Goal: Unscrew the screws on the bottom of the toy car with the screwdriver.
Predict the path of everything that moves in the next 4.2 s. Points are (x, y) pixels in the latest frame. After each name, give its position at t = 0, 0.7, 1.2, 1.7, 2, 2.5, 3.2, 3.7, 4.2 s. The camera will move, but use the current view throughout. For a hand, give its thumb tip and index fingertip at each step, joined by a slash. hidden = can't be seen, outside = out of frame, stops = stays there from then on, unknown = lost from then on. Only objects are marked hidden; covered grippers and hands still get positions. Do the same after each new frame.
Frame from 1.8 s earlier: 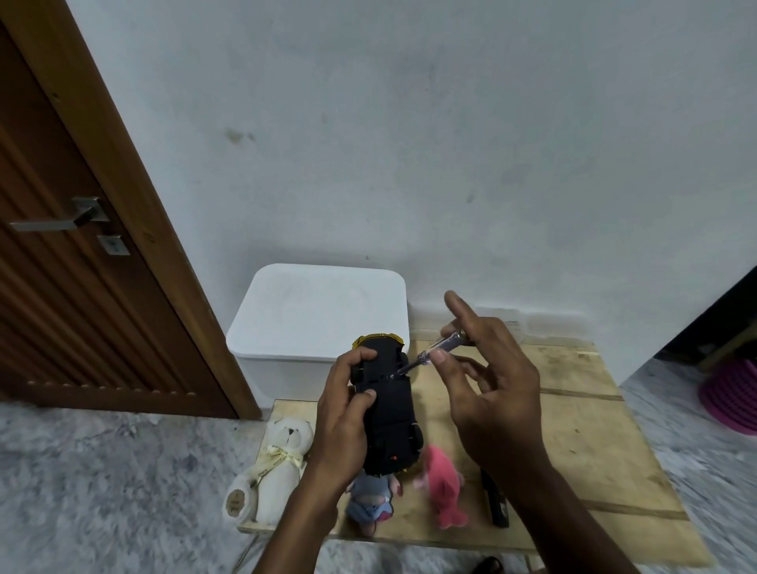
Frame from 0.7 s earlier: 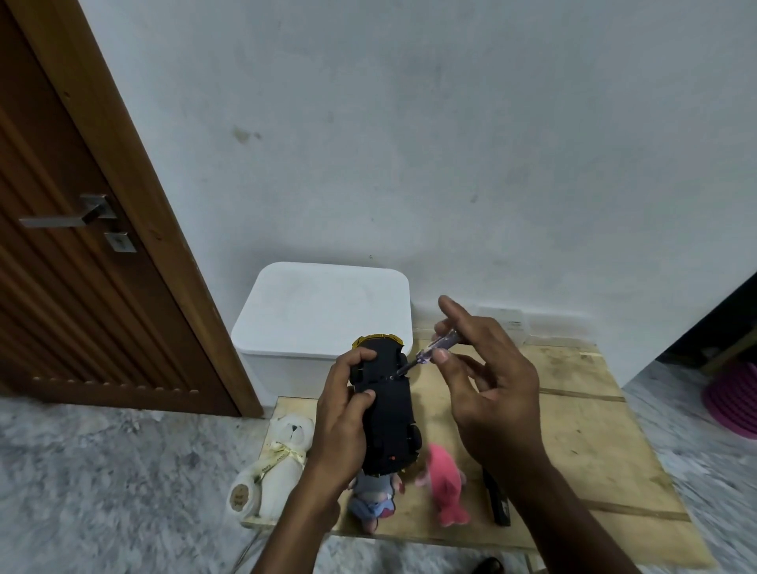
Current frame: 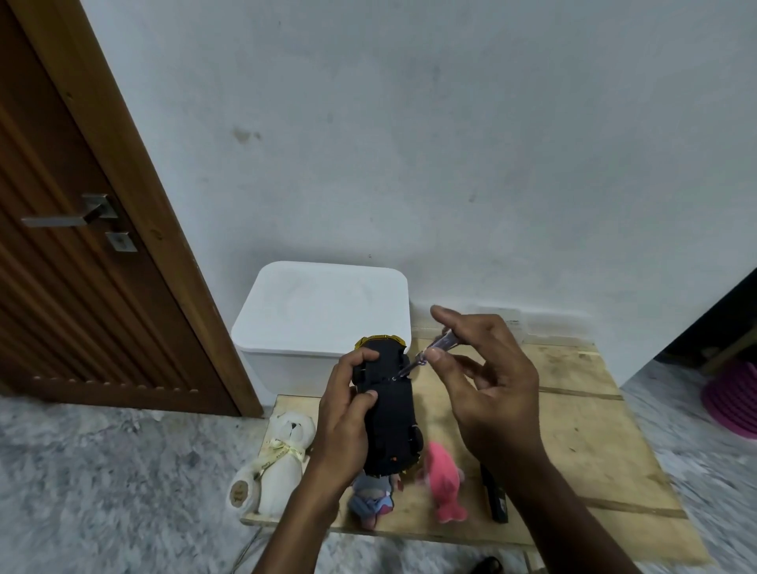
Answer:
black and yellow toy car: (387, 406) (390, 408) (392, 412) (398, 412) (396, 411) (413, 404) (460, 385) (480, 389) (487, 384)
clear-handled screwdriver: (429, 353) (433, 357) (438, 359) (442, 358) (445, 357) (466, 346) (552, 335) (516, 430) (531, 426)
black battery cover: (389, 402) (392, 405) (396, 409) (401, 409) (400, 407) (417, 401) (462, 380) (482, 386) (489, 380)
left hand: (371, 397)/(380, 357) (372, 400)/(380, 359) (374, 403)/(382, 362) (380, 403)/(387, 362) (379, 401)/(388, 360) (398, 393)/(408, 356) (448, 373)/(453, 346) (464, 378)/(475, 353) (476, 369)/(482, 349)
right hand: (432, 354)/(437, 308) (433, 358)/(437, 314) (450, 356)/(453, 305) (446, 361)/(455, 308) (450, 359)/(460, 301) (456, 353)/(485, 293) (549, 332)/(575, 311) (514, 426)/(511, 399) (515, 368)/(519, 354)

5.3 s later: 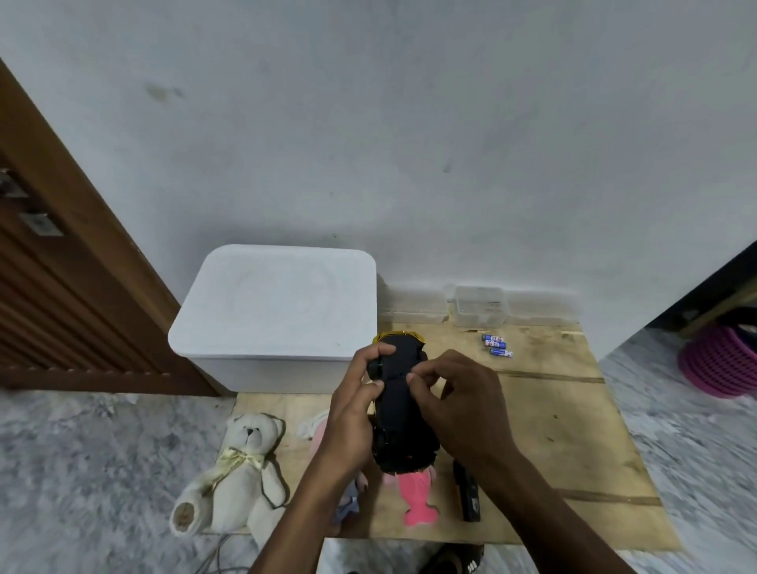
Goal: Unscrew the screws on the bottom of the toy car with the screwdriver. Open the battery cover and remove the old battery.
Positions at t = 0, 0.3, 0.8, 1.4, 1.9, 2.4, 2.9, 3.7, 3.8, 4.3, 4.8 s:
black and yellow toy car: (402, 402) (397, 401) (404, 404) (401, 402) (402, 396) (427, 397) (426, 393) (405, 393) (402, 395) (396, 391) (387, 396)
black battery cover: (401, 400) (395, 397) (403, 398) (403, 401) (487, 335) (477, 421) (470, 419) hidden hidden hidden hidden
blue and white old battery: hidden hidden hidden hidden (403, 404) (427, 405) (426, 401) (410, 402) (408, 403) (401, 398) (417, 382)
blue and white old battery: hidden hidden hidden hidden (401, 392) (426, 393) (425, 389) (405, 390) (402, 391) (397, 387) (389, 392)
blue and white old battery: hidden hidden hidden (392, 381) (401, 379) (426, 381) (425, 377) (401, 377) (399, 378) (393, 374) (385, 378)
left hand: (378, 386)/(397, 351) (374, 383)/(393, 348) (380, 386)/(399, 348) (376, 386)/(394, 348) (374, 378)/(394, 346) (405, 371)/(419, 346) (400, 369)/(419, 343) (380, 380)/(383, 340) (377, 379)/(379, 340) (368, 380)/(370, 336) (362, 375)/(363, 335)
right hand: (412, 376)/(411, 382) (401, 374)/(403, 367) (420, 372)/(408, 367) (409, 390)/(400, 375) (511, 340)/(499, 323) (491, 423)/(475, 410) (484, 411)/(475, 393) (423, 414)/(424, 386) (418, 416)/(419, 390) (416, 414)/(417, 385) (422, 380)/(433, 371)

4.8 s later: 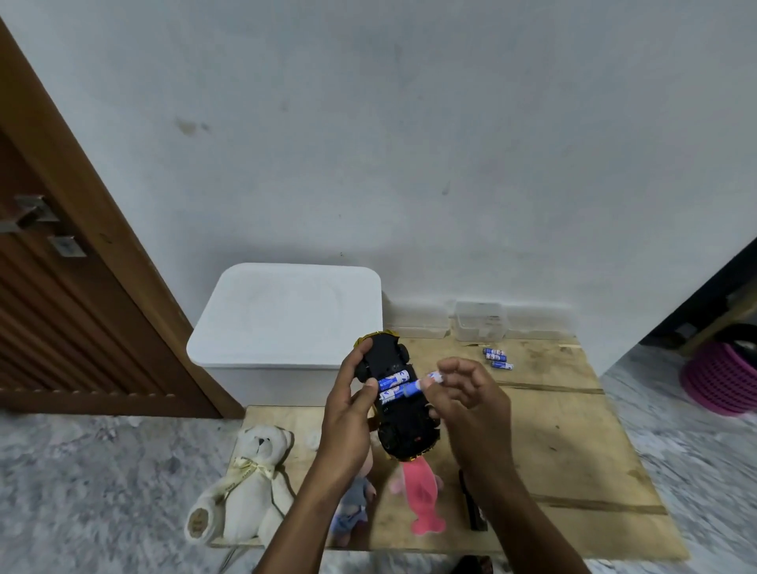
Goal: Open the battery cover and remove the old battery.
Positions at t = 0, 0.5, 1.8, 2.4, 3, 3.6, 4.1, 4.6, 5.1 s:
black and yellow toy car: (396, 396) (395, 407) (399, 409) (391, 401) (390, 399) (386, 396) (394, 395) (447, 387) (441, 394)
blue and white old battery: (423, 382) (451, 396) (466, 407) (439, 405) (439, 400) (471, 401) (477, 412) (555, 427) (574, 399)
blue and white old battery: (397, 393) (395, 402) hidden hidden hidden (465, 384) (477, 405) (554, 421) (576, 395)
blue and white old battery: (394, 380) (390, 389) (394, 391) (391, 386) (393, 382) (446, 361) (477, 398) (554, 414) (573, 389)
left hand: (372, 377)/(372, 340) (366, 384)/(377, 345) (365, 387)/(377, 349) (363, 384)/(371, 347) (367, 381)/(371, 343) (360, 369)/(363, 337) (364, 371)/(377, 336) (422, 364)/(434, 344) (416, 378)/(426, 362)
right hand: (429, 380)/(439, 371) (415, 402)/(411, 386) (439, 371)/(456, 393) (401, 395)/(406, 371) (399, 387)/(404, 386) (452, 355)/(444, 345) (464, 350)/(463, 375) (535, 378)/(537, 393) (554, 370)/(556, 378)

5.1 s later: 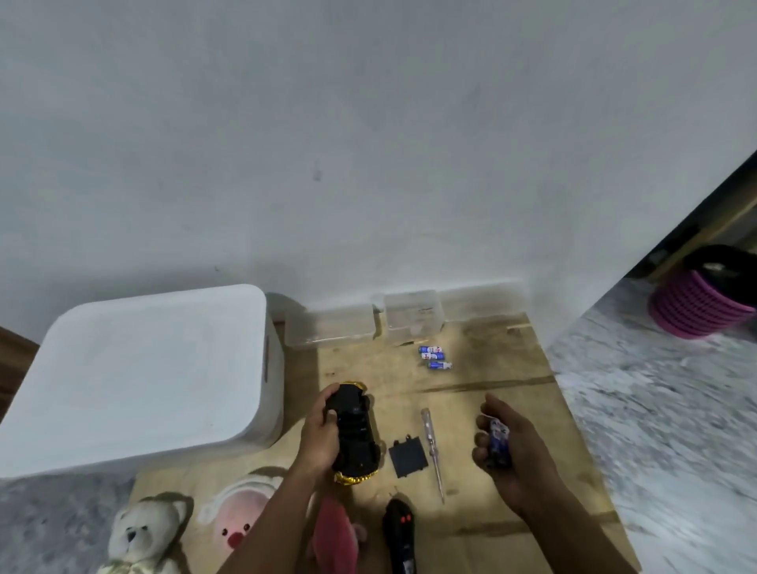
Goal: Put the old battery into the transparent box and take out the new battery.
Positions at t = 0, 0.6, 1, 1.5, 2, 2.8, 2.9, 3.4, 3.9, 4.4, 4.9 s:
black and yellow toy car: (354, 433) (363, 426) (392, 366) stops
blue and white old battery: (498, 444) (531, 385) hidden hidden hidden hidden (539, 321) (498, 302) (487, 310) hidden hidden
blue and white old battery: (500, 438) (530, 381) hidden hidden hidden hidden (539, 316) (501, 301) (485, 311) hidden hidden
blue and white old battery: (497, 431) (529, 376) hidden hidden hidden hidden (537, 324) (495, 302) (475, 311) hidden hidden
left hand: (330, 410)/(343, 385) (338, 416)/(341, 391) (401, 344)/(400, 322) (481, 320)/(480, 305) (476, 317)/(473, 308) (474, 296)/(479, 286) (473, 290)/(478, 280) (473, 285)/(477, 275) (470, 288)/(476, 276) (477, 322)/(476, 306) (482, 323)/(474, 312)
right hand: (478, 397)/(481, 409) (507, 344)/(506, 354) (513, 317)/(523, 307) (505, 316)/(507, 303) (510, 330)/(513, 318) (540, 292)/(544, 297) (523, 303)/(523, 302) (492, 294)/(492, 290) (516, 291)/(512, 288) (521, 318)/(506, 303) (520, 327)/(507, 311)

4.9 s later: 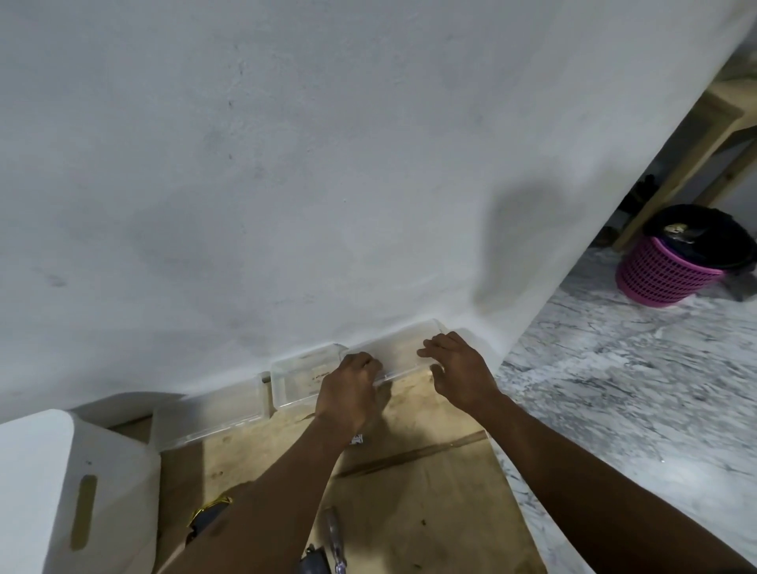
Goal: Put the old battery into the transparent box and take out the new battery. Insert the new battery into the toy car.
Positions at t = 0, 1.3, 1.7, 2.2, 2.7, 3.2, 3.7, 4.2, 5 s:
black and yellow toy car: (211, 521) outside outside outside outside outside outside outside outside
blue and white new battery: (338, 420) (338, 420) (335, 435) (329, 457) (323, 483) outside outside outside outside
blue and white new battery: (340, 429) (340, 429) (338, 446) (333, 471) (328, 501) outside outside outside outside
blue and white new battery: (356, 439) (356, 439) (351, 454) (344, 477) (335, 504) outside outside outside outside
left hand: (388, 385)/(381, 368) (215, 552)/(214, 540) (217, 556)/(204, 555) (192, 530)/(191, 530) (157, 558)/(162, 549) outside outside outside outside
right hand: (440, 375)/(421, 358) (345, 494)/(332, 461) (328, 453)/(321, 424) (332, 456)/(342, 440) (307, 484)/(308, 487) outside outside outside outside

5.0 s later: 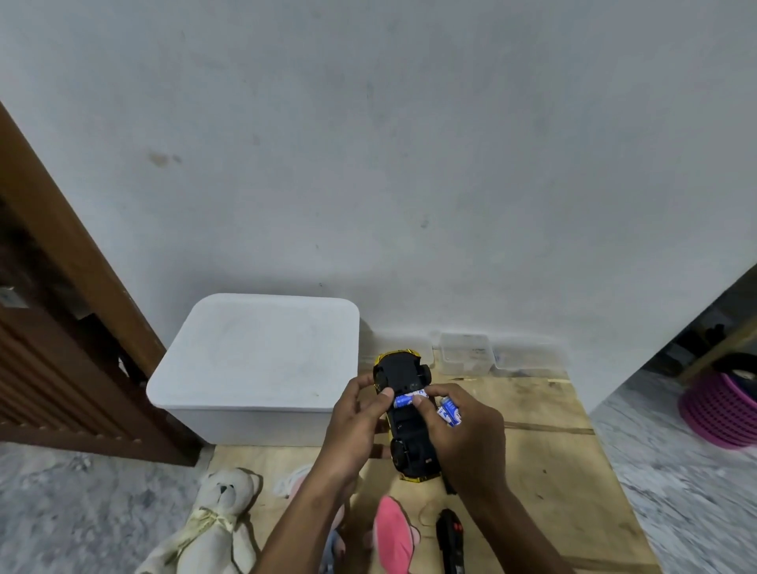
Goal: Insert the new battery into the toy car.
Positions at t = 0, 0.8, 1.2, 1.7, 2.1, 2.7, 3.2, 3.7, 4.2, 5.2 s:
black and yellow toy car: (409, 415) (411, 425) (410, 424) (410, 428) (408, 429) (402, 428) stops
blue and white new battery: (409, 399) (407, 408) (407, 407) (407, 412) (405, 412) (397, 413) stops
blue and white new battery: (447, 413) (463, 422) (441, 413) (440, 420) (433, 413) (411, 416) (399, 425) stops
blue and white new battery: (453, 409) (470, 425) (479, 409) (479, 415) (480, 411) (444, 422) (427, 427) (440, 419) (446, 422) (428, 425)
left hand: (390, 388)/(389, 376) (388, 396)/(384, 382) (387, 397)/(384, 383) (387, 400)/(383, 388) (385, 401)/(381, 387) (382, 398)/(380, 385) stops
right hand: (417, 400)/(424, 390) (458, 408)/(451, 419) (442, 410)/(463, 414) (437, 428)/(448, 425) (437, 426)/(456, 428) (411, 427)/(416, 419) (389, 434)/(397, 428) (387, 430)/(429, 438) (411, 410)/(431, 415) (413, 436)/(421, 416)

